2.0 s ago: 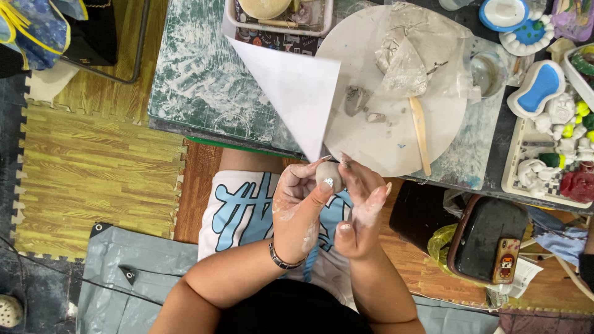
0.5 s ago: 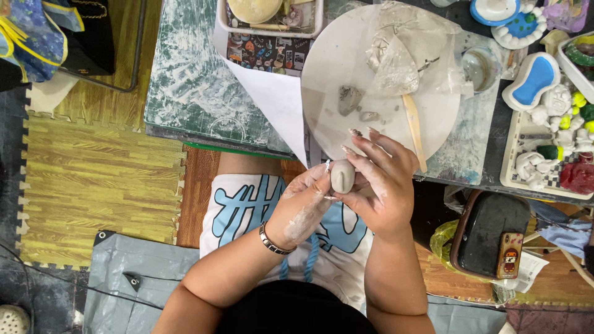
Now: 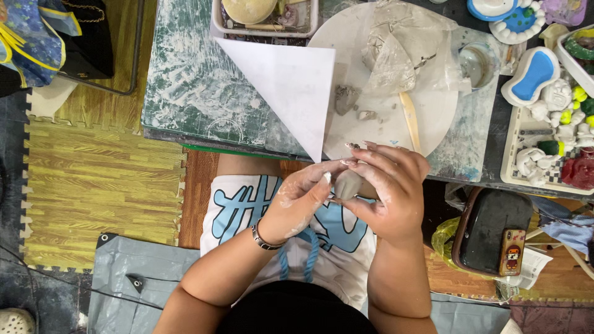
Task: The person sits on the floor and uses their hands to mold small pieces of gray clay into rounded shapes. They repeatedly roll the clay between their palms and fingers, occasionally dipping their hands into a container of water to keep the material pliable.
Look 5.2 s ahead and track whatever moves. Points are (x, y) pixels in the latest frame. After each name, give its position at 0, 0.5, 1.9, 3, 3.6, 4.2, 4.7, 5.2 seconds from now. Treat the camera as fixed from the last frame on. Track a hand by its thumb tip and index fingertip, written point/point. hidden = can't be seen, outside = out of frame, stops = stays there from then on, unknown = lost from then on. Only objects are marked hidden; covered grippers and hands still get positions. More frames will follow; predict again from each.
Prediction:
rounded gray clay ball: (347, 186) (337, 185) (369, 136) (375, 131) stops
small gray clay piece: (367, 115) (367, 115) (367, 115) (370, 110) (420, 120) (365, 131) (400, 122) (396, 113)
left hand: (327, 181)/(345, 164) (318, 167)/(339, 168) (288, 150)/(319, 152) (271, 185)/(285, 176) (304, 180)/(310, 171) (365, 140)/(363, 112) (404, 109)/(390, 85) (405, 94)/(403, 85)
right hand: (332, 196)/(353, 163) (331, 192)/(345, 166) (358, 152)/(376, 123) (362, 118)/(390, 106) (402, 115)/(411, 116) (368, 125)/(354, 121) (411, 90)/(391, 102) (410, 77)/(389, 94)

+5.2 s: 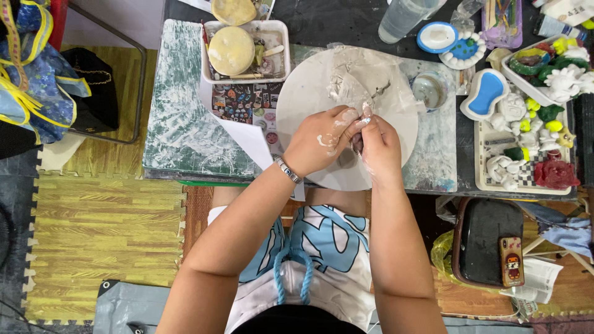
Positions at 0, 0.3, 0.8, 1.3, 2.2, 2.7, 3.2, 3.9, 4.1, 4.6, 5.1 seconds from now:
left hand: (362, 126)/(361, 120) (361, 131)/(357, 125) (341, 125)/(337, 124) (341, 140)/(343, 124) (338, 146)/(342, 131) (336, 147)/(341, 130) (338, 149)/(341, 127) (349, 144)/(357, 114) (349, 145)/(358, 114) (353, 139)/(354, 143) (351, 135)/(351, 145)
right hand: (370, 113)/(355, 128) (369, 113)/(361, 128) (374, 123)/(374, 126) (361, 136)/(368, 126) (354, 133)/(364, 139) (353, 131)/(365, 142) (359, 135)/(361, 122) (342, 146)/(340, 140) (344, 151)/(345, 148) (355, 146)/(364, 133) (356, 145)/(362, 136)

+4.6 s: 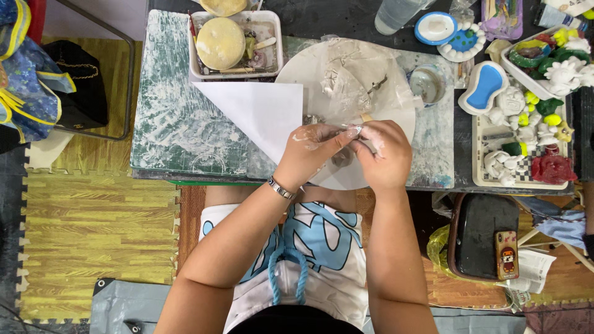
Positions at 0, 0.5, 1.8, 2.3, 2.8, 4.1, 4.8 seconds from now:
left hand: (349, 134)/(351, 138) (348, 130)/(347, 140) (347, 143)/(348, 153) (345, 141)/(354, 154) (334, 132)/(345, 141) (325, 140)/(339, 136) (329, 143)/(343, 140)
right hand: (352, 141)/(362, 128) (353, 140)/(359, 131) (344, 146)/(342, 131) (341, 149)/(348, 132) (340, 145)/(342, 131) (359, 131)/(365, 119) (358, 131)/(365, 119)

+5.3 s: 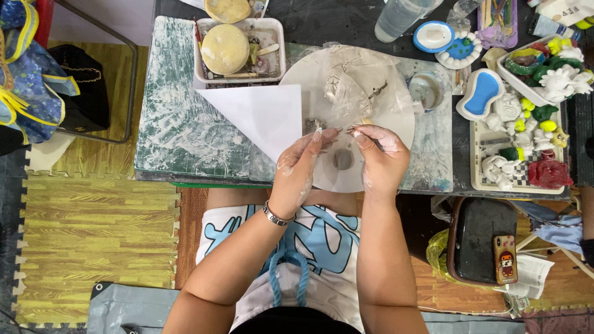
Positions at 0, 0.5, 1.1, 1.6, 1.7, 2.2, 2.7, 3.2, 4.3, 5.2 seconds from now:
left hand: (317, 138)/(332, 134) (287, 129)/(303, 94) (325, 170)/(331, 133) (301, 126)/(326, 100) (307, 135)/(330, 111) (351, 172)/(364, 149) (375, 145)/(383, 124) (368, 164)/(378, 134) (361, 169)/(372, 148) (333, 137)/(340, 132)
right hand: (358, 136)/(363, 130) (306, 184)/(302, 159) (334, 140)/(347, 93) (314, 170)/(317, 125) (313, 170)/(319, 120) (419, 122)/(402, 81) (440, 107)/(414, 65) (440, 124)/(406, 78) (442, 140)/(409, 92) (411, 132)/(387, 94)

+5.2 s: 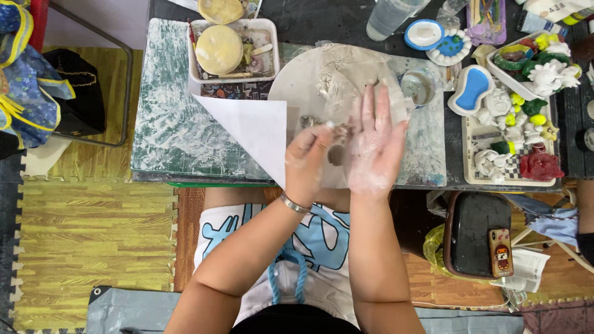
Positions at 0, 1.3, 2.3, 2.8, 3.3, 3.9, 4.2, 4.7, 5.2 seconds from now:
small gray clay piece: (340, 131) (331, 141) (328, 137) (326, 136) (329, 134) (333, 133) (335, 131) hidden hidden
left hand: (328, 132)/(334, 128) (325, 138)/(334, 143) (335, 139)/(343, 144) (322, 130)/(332, 131) (329, 128)/(337, 134) (328, 129)/(337, 147) (328, 125)/(346, 138) (320, 133)/(323, 119) (303, 124)/(311, 111)
right hand: (404, 125)/(380, 88) (327, 145)/(332, 133) (331, 145)/(334, 133) (327, 145)/(328, 125) (329, 138)/(333, 121) (332, 130)/(335, 124) (339, 128)/(340, 121) (410, 49)/(413, 46) outside

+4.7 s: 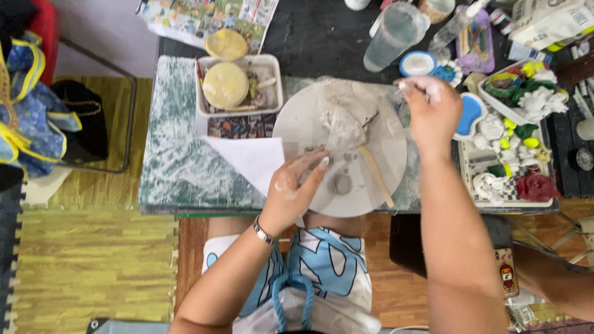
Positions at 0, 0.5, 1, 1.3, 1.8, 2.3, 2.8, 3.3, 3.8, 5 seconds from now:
small gray clay piece: hidden hidden hidden hidden hidden hidden (321, 184) (307, 190) (294, 196) (301, 206)
left hand: (323, 168)/(325, 154) (307, 160)/(313, 148) (304, 165)/(310, 153) (305, 169)/(312, 157) (306, 170)/(314, 159) (302, 171)/(310, 161) (313, 184)/(324, 187) (314, 217)/(321, 215) (294, 201)/(304, 207) (302, 210)/(312, 215)
right hand: (404, 87)/(407, 84) (399, 30)/(408, 23) (414, 8)/(418, 3) (418, 12)/(425, 5) (415, 15)/(426, 14) (434, 12)/(436, 11) (321, 185)/(328, 175) (310, 220)/(313, 205) (297, 211)/(294, 195) (300, 214)/(306, 203)

